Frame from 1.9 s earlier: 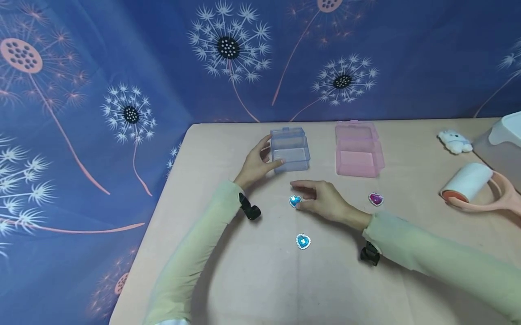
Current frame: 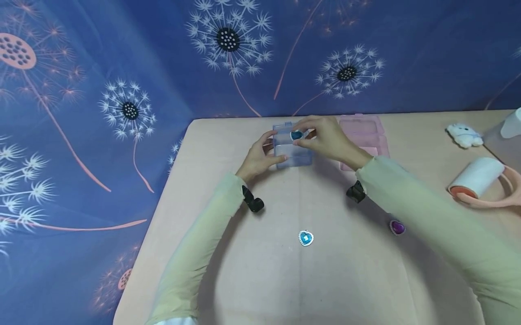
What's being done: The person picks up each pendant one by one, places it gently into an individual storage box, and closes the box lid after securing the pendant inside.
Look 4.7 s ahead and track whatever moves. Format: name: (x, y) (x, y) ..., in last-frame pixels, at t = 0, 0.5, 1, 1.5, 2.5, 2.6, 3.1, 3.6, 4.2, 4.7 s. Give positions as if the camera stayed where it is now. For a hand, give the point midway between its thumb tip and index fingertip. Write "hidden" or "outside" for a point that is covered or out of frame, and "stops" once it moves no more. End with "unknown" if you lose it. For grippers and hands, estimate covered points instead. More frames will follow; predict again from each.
blue heart pendant: (296, 135) (283, 145) (283, 151) (283, 153) stops
blue heart pendant: (306, 237) (306, 237) (306, 237) (306, 237) (306, 237) (306, 237) (307, 238) (307, 239) (306, 232) (301, 193)
right hand: (298, 137) (286, 147) (287, 152) (288, 155) (299, 182) (299, 198) (306, 242) (307, 244) (306, 236) (301, 197)

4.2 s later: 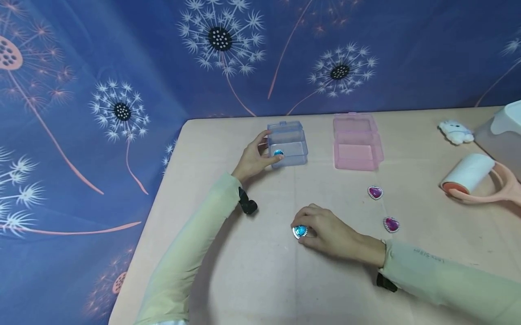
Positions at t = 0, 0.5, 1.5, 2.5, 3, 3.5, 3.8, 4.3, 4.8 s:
blue heart pendant: (300, 231) (295, 192) (289, 140) (290, 150) stops
left hand: (282, 143) (281, 143) (281, 143) (281, 143) (281, 143) (294, 127) (350, 125) (359, 144) (356, 144)
right hand: (301, 235) (295, 196) (291, 142) (294, 152) (294, 146) (344, 172) (385, 184) (384, 191) (382, 196)

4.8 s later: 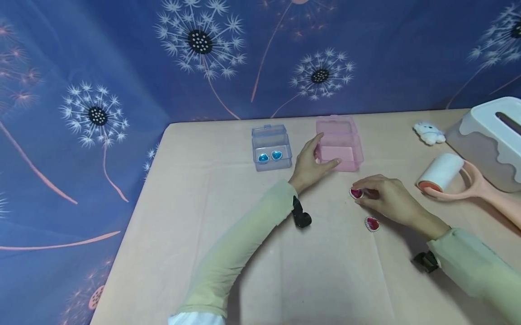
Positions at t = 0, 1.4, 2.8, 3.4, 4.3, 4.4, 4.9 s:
magenta heart pendant: (357, 192) (358, 145) (327, 153) stops
right hand: (362, 196) (365, 146) (335, 154) (336, 156) (371, 217) (373, 223) (376, 228)

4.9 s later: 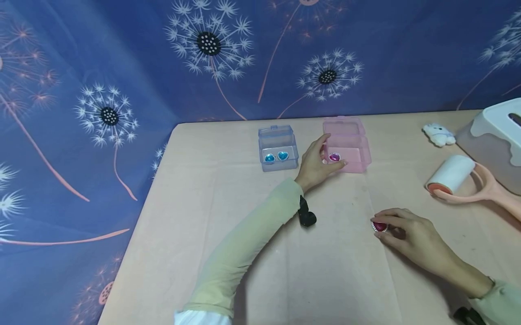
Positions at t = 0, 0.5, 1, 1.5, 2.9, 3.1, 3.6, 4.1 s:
magenta heart pendant: (380, 226) (377, 208) (363, 152) (352, 144) (349, 153) stops
right hand: (383, 230) (382, 212) (368, 154) (355, 145) (354, 159) (353, 159) (369, 113) (373, 117)

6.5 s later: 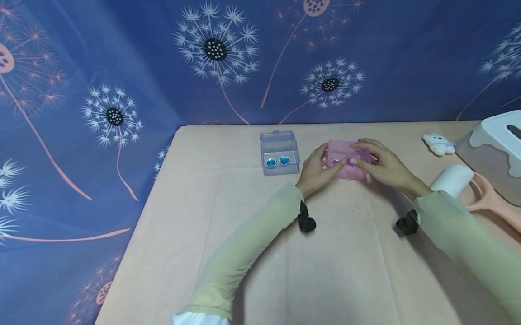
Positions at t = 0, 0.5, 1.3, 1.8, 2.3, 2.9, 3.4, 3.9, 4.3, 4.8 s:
left hand: (344, 151) (344, 151) (341, 150) (338, 149) (339, 146) (339, 146) (337, 154) (339, 155) (339, 154) (325, 147)
right hand: (359, 154) (358, 155) (358, 154) (358, 154) (357, 152) (358, 150) (353, 155) (352, 154) (353, 153) (351, 127)

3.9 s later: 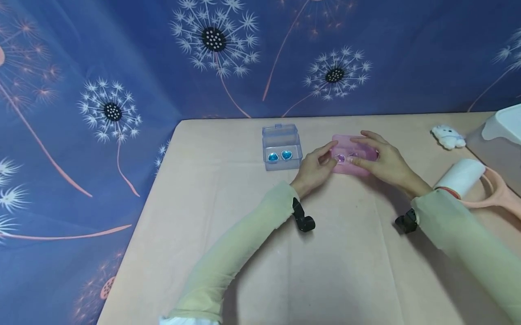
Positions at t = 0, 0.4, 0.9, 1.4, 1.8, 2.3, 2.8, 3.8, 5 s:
left hand: (344, 149) (344, 149) (329, 141) (269, 136) (273, 147) stops
right hand: (358, 148) (358, 147) (357, 121) (301, 109) (301, 123) (300, 119) (297, 107) (287, 138) unknown

